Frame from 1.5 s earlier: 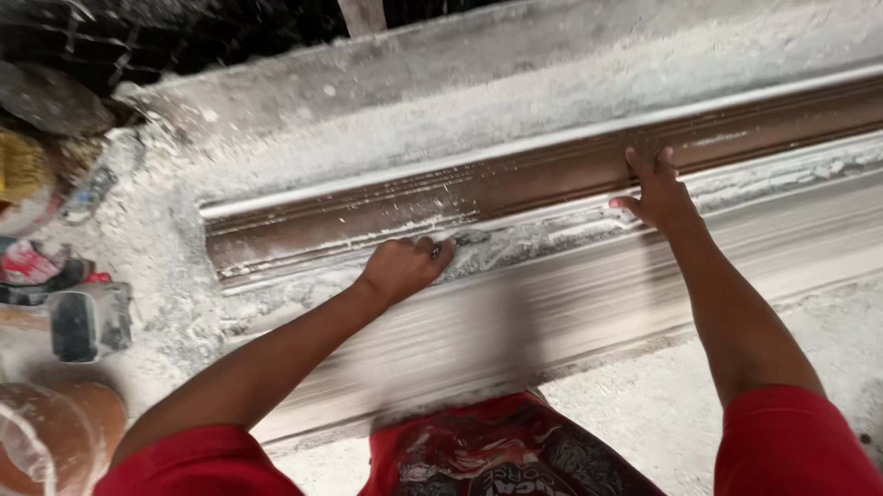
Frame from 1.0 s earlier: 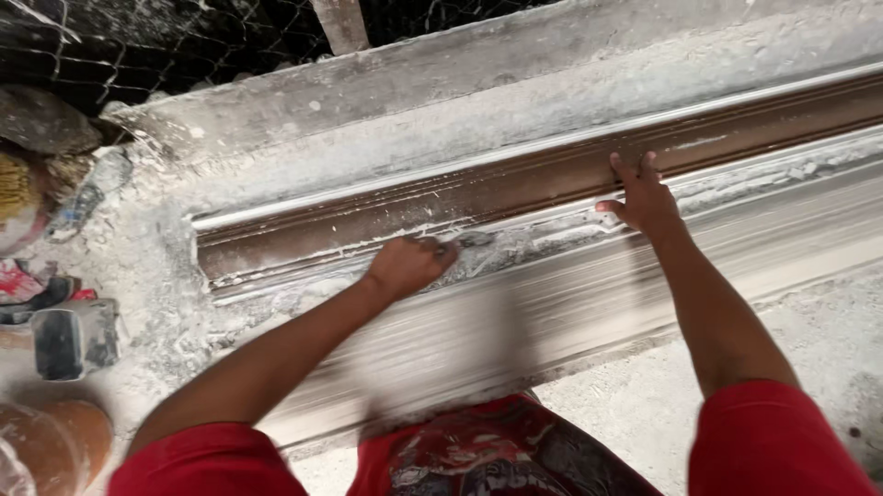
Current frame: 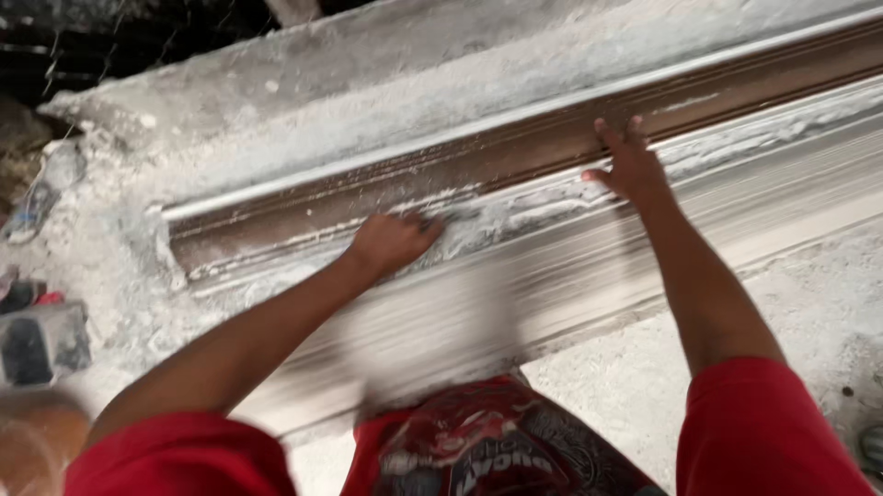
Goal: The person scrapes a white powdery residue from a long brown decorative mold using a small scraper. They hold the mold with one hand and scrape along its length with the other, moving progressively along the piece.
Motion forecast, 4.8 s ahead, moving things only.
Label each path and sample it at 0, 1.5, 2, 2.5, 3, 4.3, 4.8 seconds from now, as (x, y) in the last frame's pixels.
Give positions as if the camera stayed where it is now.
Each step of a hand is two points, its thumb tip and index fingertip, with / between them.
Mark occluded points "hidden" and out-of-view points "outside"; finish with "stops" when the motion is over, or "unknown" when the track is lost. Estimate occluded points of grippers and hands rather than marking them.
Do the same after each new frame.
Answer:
small metal scraper with purple handle: (441, 219) (456, 214) (506, 205) (464, 213) (476, 215) (515, 200) (570, 178)
left hand: (409, 234)/(436, 214) (416, 235)/(437, 209) (450, 221)/(482, 201) (431, 230)/(452, 205) (452, 227)/(466, 204) (490, 214)/(507, 191) (556, 178)/(557, 168)
right hand: (574, 177)/(594, 113) (633, 141)/(659, 89) (640, 141)/(672, 88) (641, 138)/(671, 86) (646, 130)/(679, 78) stops

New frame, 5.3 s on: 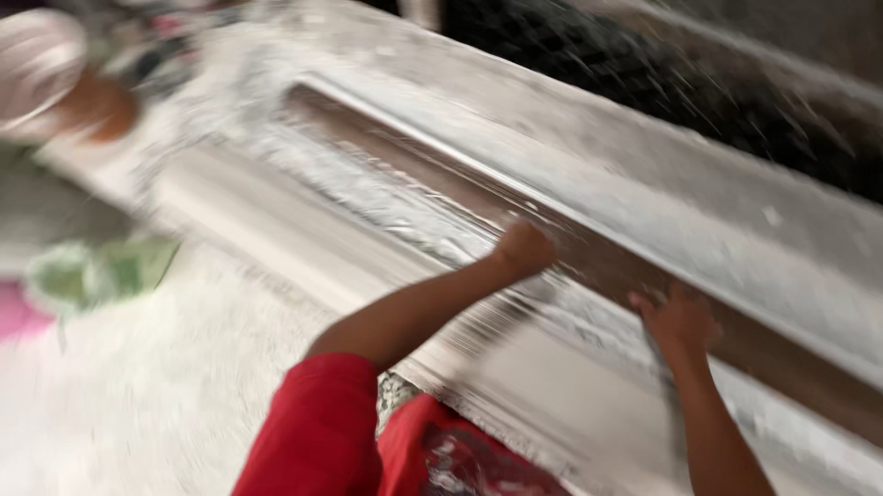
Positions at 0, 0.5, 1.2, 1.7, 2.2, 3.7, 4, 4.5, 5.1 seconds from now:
small metal scraper with purple handle: (555, 262) (400, 344) (412, 441) (544, 422) (555, 374) (522, 257) (505, 252) (544, 271) (557, 278)
left hand: (532, 255)/(525, 257) (413, 368)/(404, 356) (434, 482)/(414, 455) (549, 460)/(528, 428) (552, 399)/(537, 372) (480, 244)/(515, 242) (479, 242)/(497, 239) (506, 250)/(516, 248) (511, 261)/(541, 260)
right hand: (629, 297)/(671, 287) (636, 286)/(657, 264) (544, 456)/(535, 432) (806, 442)/(798, 415) (779, 406)/(790, 386) (717, 357)/(789, 340) (732, 355)/(798, 347) (739, 354)/(807, 352) (738, 364)/(808, 361)

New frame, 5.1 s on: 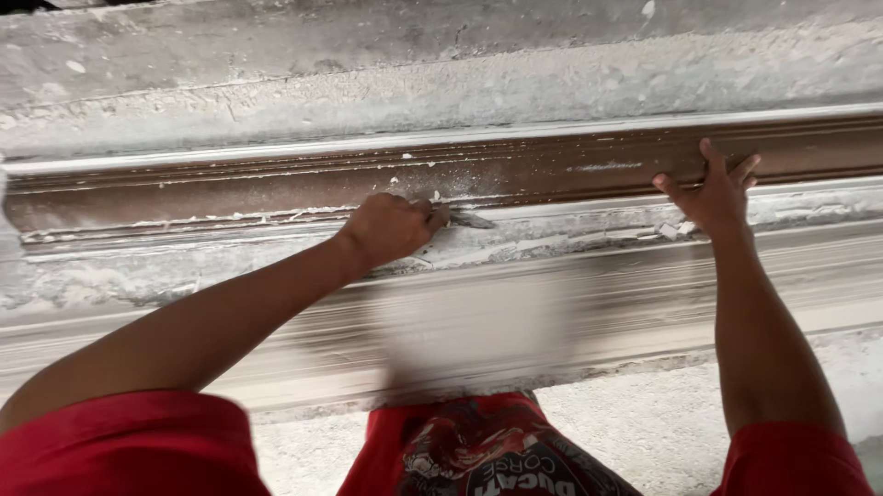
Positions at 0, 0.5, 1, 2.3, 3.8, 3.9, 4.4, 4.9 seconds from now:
small metal scraper with purple handle: (454, 216) (473, 218) (495, 217) (444, 223) (515, 202) (507, 210) (526, 211) (543, 211)
left hand: (398, 229)/(427, 207) (426, 232)/(457, 216) (448, 226)/(473, 208) (405, 225)/(455, 216) (462, 218)/(488, 196) (459, 224)/(493, 202) (484, 220)/(520, 199) (512, 223)/(541, 200)
right hand: (653, 183)/(706, 139) (655, 183)/(708, 141) (657, 180)/(712, 133) (664, 182)/(714, 137) (718, 167)/(772, 126) (720, 171)/(772, 130) (736, 169)/(781, 130) (738, 165)/(790, 126)

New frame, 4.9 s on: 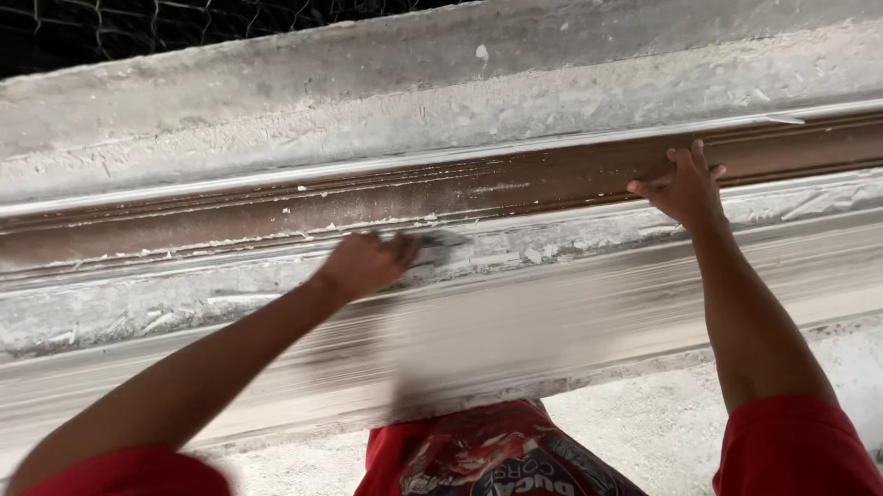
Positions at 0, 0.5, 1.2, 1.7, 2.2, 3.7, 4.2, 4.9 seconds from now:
small metal scraper with purple handle: (424, 241) (453, 232) (401, 247) (427, 243) (437, 246) (488, 231) (505, 225) (468, 236)
left hand: (395, 255)/(419, 232) (413, 246)/(435, 224) (392, 253)/(409, 234) (417, 251)/(451, 231) (429, 259)/(458, 239) (452, 235)/(480, 223) (483, 234)/(494, 217) (450, 240)/(474, 225)
right hand: (624, 185)/(672, 145) (627, 186)/(672, 145) (626, 190)/(669, 152) (630, 190)/(672, 153) (630, 189)/(671, 152) (700, 191)/(730, 145) (704, 188)/(736, 143) (706, 186)/(741, 139)

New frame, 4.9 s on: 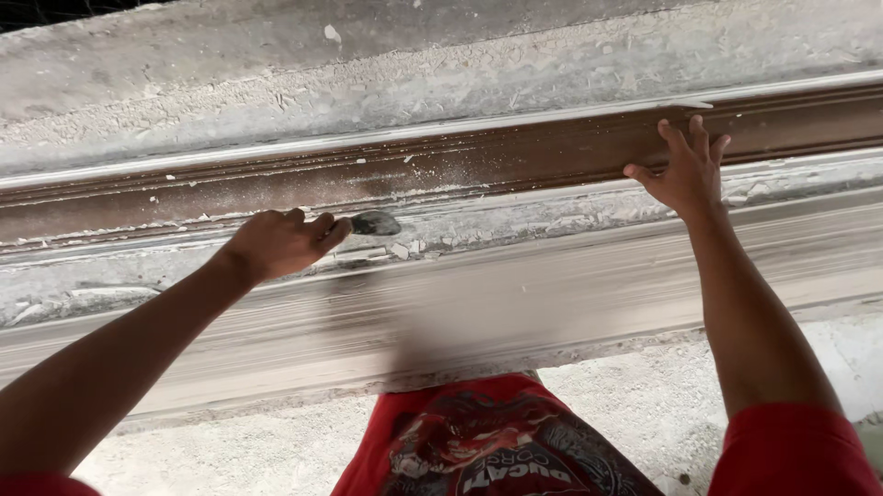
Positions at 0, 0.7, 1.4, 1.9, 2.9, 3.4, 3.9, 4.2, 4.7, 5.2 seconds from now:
small metal scraper with purple handle: (356, 225) (283, 317) (376, 417) (453, 332) (470, 119) (477, 110) (446, 142) (440, 202) (507, 197) (501, 193)
left hand: (336, 230)/(362, 213) (313, 332)/(294, 314) (402, 447)/(384, 420) (471, 352)/(443, 330) (477, 121)/(434, 99) (482, 121)/(453, 107) (445, 169)/(426, 166) (408, 227)/(412, 201) (468, 218)/(475, 200) (454, 208)/(456, 199)
right hand: (619, 170)/(660, 118) (502, 107)/(503, 66) (427, 421)/(422, 414) (691, 202)/(675, 183) (747, 152)/(779, 82) (710, 129)/(734, 73) (656, 140)/(678, 95) (669, 133)/(686, 88) (671, 126)/(690, 95) (666, 125)/(686, 98)

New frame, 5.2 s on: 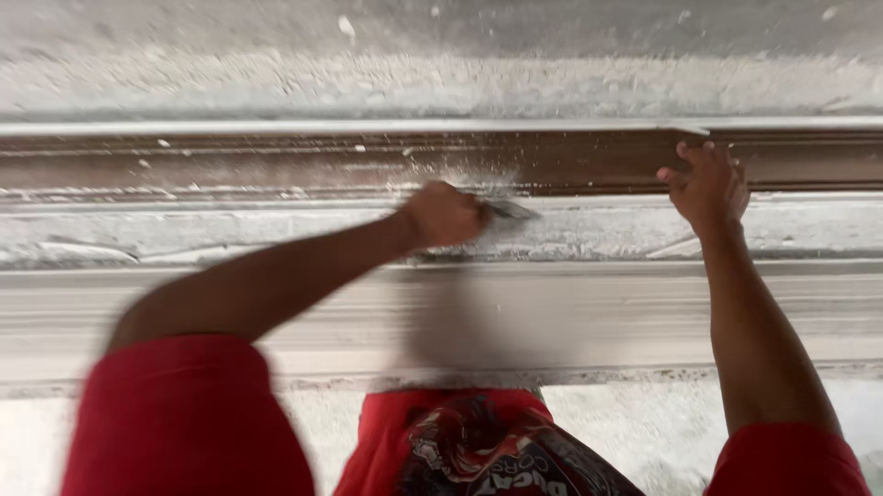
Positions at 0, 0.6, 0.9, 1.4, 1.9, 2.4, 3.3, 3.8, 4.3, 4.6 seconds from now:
small metal scraper with purple handle: (494, 209) (520, 204) (378, 211) (410, 209) (449, 211) (406, 196) (539, 187) (442, 211) (468, 214) (565, 211)
left hand: (446, 217)/(449, 208) (479, 212)/(485, 200) (371, 211)/(385, 203) (393, 217)/(423, 205) (444, 224)/(466, 207) (414, 203)/(403, 196) (520, 200)/(508, 191) (428, 219)/(459, 202) (455, 215)/(480, 204) (531, 217)/(546, 204)
right hand: (661, 170)/(684, 148) (657, 169)/(679, 143) (654, 171)/(674, 145) (652, 172)/(671, 147) (654, 176)/(672, 155) (646, 168)/(667, 146) (669, 154)/(674, 138) (737, 177)/(775, 130) (747, 181)/(785, 135) (735, 181)/(780, 136)

